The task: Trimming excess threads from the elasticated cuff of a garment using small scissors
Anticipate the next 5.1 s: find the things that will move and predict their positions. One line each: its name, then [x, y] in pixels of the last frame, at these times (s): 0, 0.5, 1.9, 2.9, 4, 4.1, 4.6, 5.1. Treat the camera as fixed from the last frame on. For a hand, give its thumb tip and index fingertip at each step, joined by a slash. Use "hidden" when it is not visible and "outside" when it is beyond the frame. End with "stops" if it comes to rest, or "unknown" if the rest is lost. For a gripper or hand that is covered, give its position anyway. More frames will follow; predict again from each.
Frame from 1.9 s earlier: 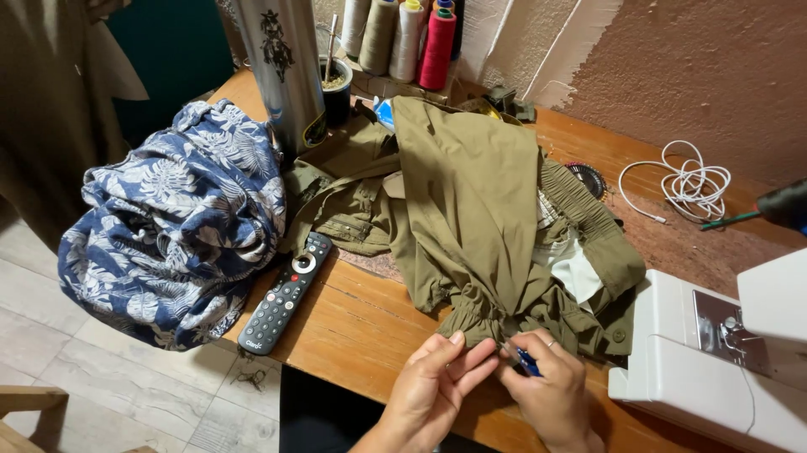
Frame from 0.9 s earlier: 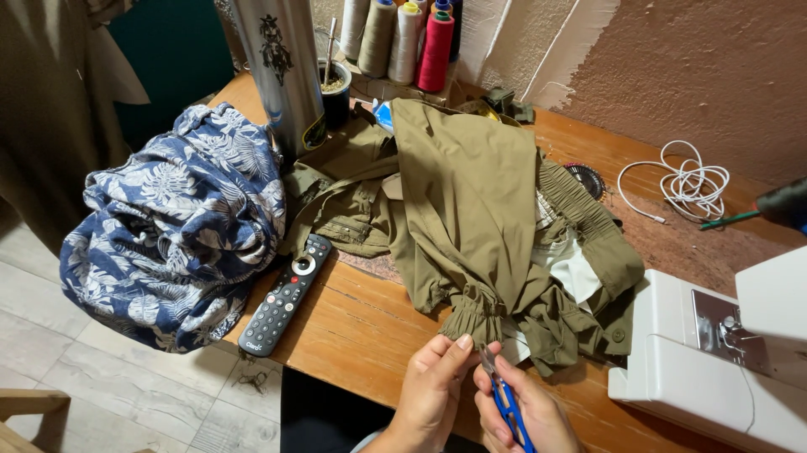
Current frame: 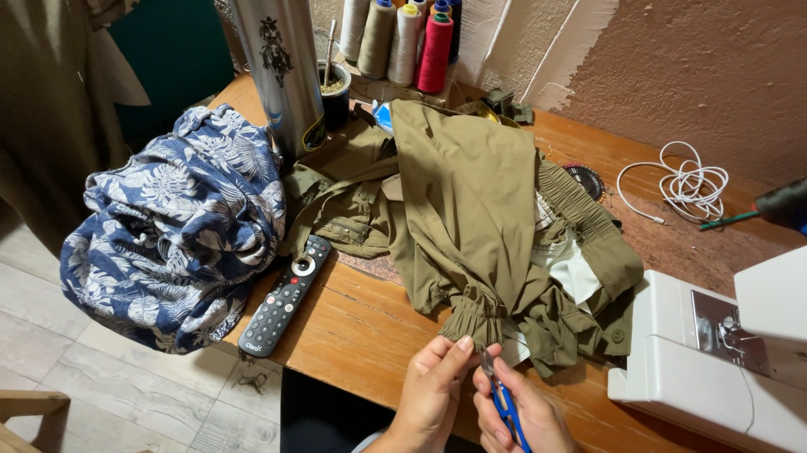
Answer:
small blue thread snips: [502, 398] [499, 395] [504, 397] [503, 397] [534, 367] [530, 366] [515, 347] [499, 373]
left hand: [469, 340]/[465, 361] [472, 342]/[461, 364] [475, 346]/[476, 370] [475, 348]/[478, 370] [463, 337]/[454, 354] [457, 334]/[455, 345] [464, 331]/[470, 333] [449, 321]/[452, 311]
right hand: [497, 359]/[482, 390] [494, 352]/[473, 387] [498, 355]/[482, 388] [499, 355]/[482, 389] [498, 366]/[507, 356] [482, 368]/[503, 349] [489, 344]/[495, 319] [476, 370]/[474, 324]

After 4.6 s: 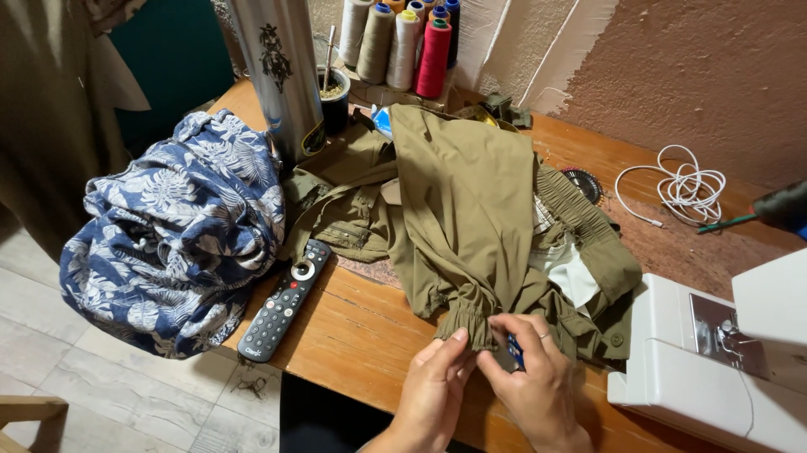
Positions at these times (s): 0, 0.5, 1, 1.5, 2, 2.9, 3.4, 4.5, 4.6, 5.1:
small blue thread snips: [514, 350] [498, 375] [503, 367] [533, 367] [497, 394] [497, 391] stops
left hand: [464, 333]/[470, 336] [449, 323]/[452, 314] [465, 328]/[462, 329] [472, 320]/[470, 310] [470, 320]/[461, 348] [468, 320]/[469, 360] [468, 320]/[455, 355] [468, 318]/[468, 356] stops
right hand: [489, 347]/[495, 321] [476, 372]/[474, 327] [477, 372]/[483, 326] [483, 371]/[507, 330] [503, 351]/[472, 369] [498, 348]/[468, 373] [496, 350]/[466, 363] [498, 349]/[473, 372] stops

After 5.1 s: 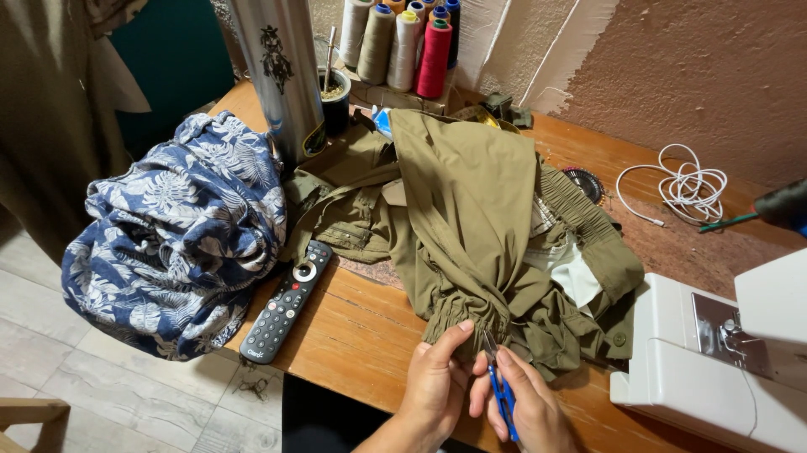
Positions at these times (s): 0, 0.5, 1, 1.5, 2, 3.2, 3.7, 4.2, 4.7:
small blue thread snips: [501, 389] [500, 386] [510, 376] [502, 388] [502, 387] [510, 396] [503, 395] [502, 391] [498, 390]
left hand: [470, 320]/[473, 363] [472, 322]/[472, 361] [470, 324]/[479, 338] [471, 321]/[474, 368] [471, 320]/[476, 364] [478, 327]/[477, 359] [471, 324]/[468, 355] [462, 321]/[478, 365] [462, 320]/[472, 367]
right hand: [503, 350]/[475, 373] [506, 351]/[474, 363] [521, 339]/[483, 354] [506, 349]/[472, 373] [503, 348]/[474, 371] [517, 357]/[482, 375] [504, 353]/[473, 376] [504, 351]/[471, 373] [497, 351]/[467, 376]

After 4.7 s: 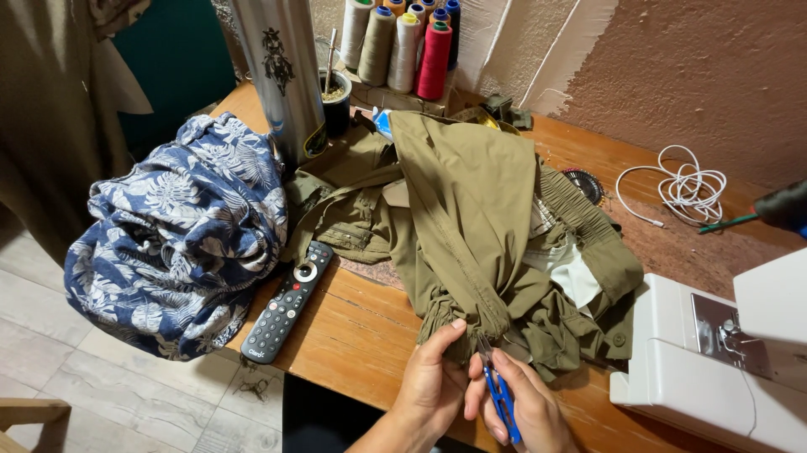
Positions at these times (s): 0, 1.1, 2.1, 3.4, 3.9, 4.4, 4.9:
small blue thread snips: [498, 390] [532, 373] [505, 398] [501, 390] [512, 402] [509, 393] [507, 393]
left hand: [462, 320]/[472, 367] [464, 324]/[467, 311] [472, 329]/[466, 354] [468, 325]/[473, 354] [465, 328]/[468, 317] [461, 329]/[470, 328] [463, 327]/[474, 340]
right hand: [497, 351]/[467, 376] [545, 335]/[506, 346] [502, 358]/[477, 384] [503, 351]/[475, 370] [507, 364]/[482, 388] [510, 355]/[480, 377] [505, 356]/[481, 380]

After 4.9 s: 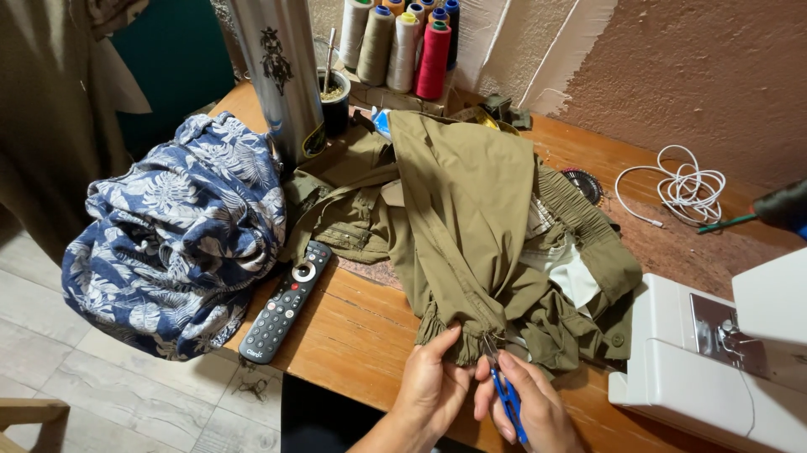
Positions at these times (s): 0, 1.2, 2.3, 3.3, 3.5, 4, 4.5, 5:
small blue thread snips: [506, 391] [502, 390] [523, 333] [525, 335] [537, 339] [515, 358] [514, 352] [508, 392]
left hand: [462, 325]/[472, 338] [461, 326]/[471, 337] [479, 339]/[478, 310] [468, 331]/[474, 316] [468, 329]/[471, 315] [466, 329]/[473, 324] stops
right hand: [504, 354]/[479, 379] [501, 353]/[474, 376] [501, 328]/[496, 322] [497, 328]/[497, 334] [508, 331]/[507, 340] [497, 349]/[483, 325] [482, 353]/[485, 334] [509, 362]/[480, 381]

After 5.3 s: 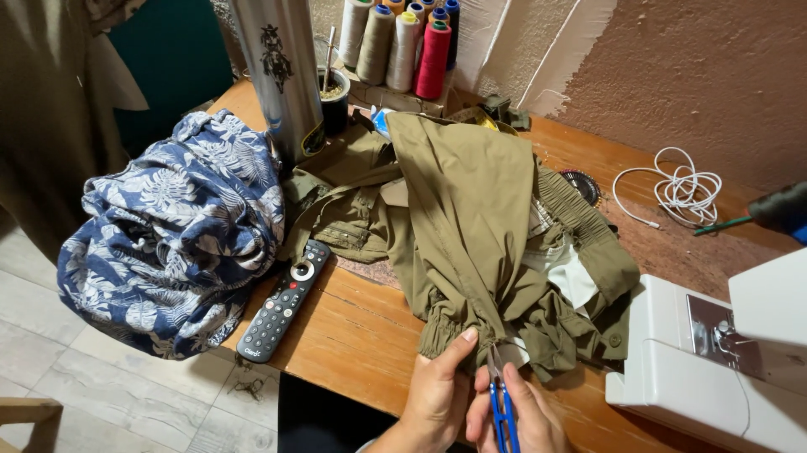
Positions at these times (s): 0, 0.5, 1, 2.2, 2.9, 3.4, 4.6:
small blue thread snips: [501, 403] [499, 400] [499, 402] [495, 403] [493, 399] [494, 399] [520, 393]
left hand: [473, 329]/[479, 332] [478, 331]/[480, 361] [479, 332]/[483, 360] [481, 332]/[478, 364] [481, 331]/[477, 373] [482, 330]/[479, 373] [478, 338]/[480, 321]
right hand: [513, 365]/[474, 382] [513, 362]/[472, 380] [514, 365]/[475, 379] [508, 370]/[471, 382] [505, 364]/[470, 377] [506, 361]/[473, 372] [538, 357]/[495, 370]

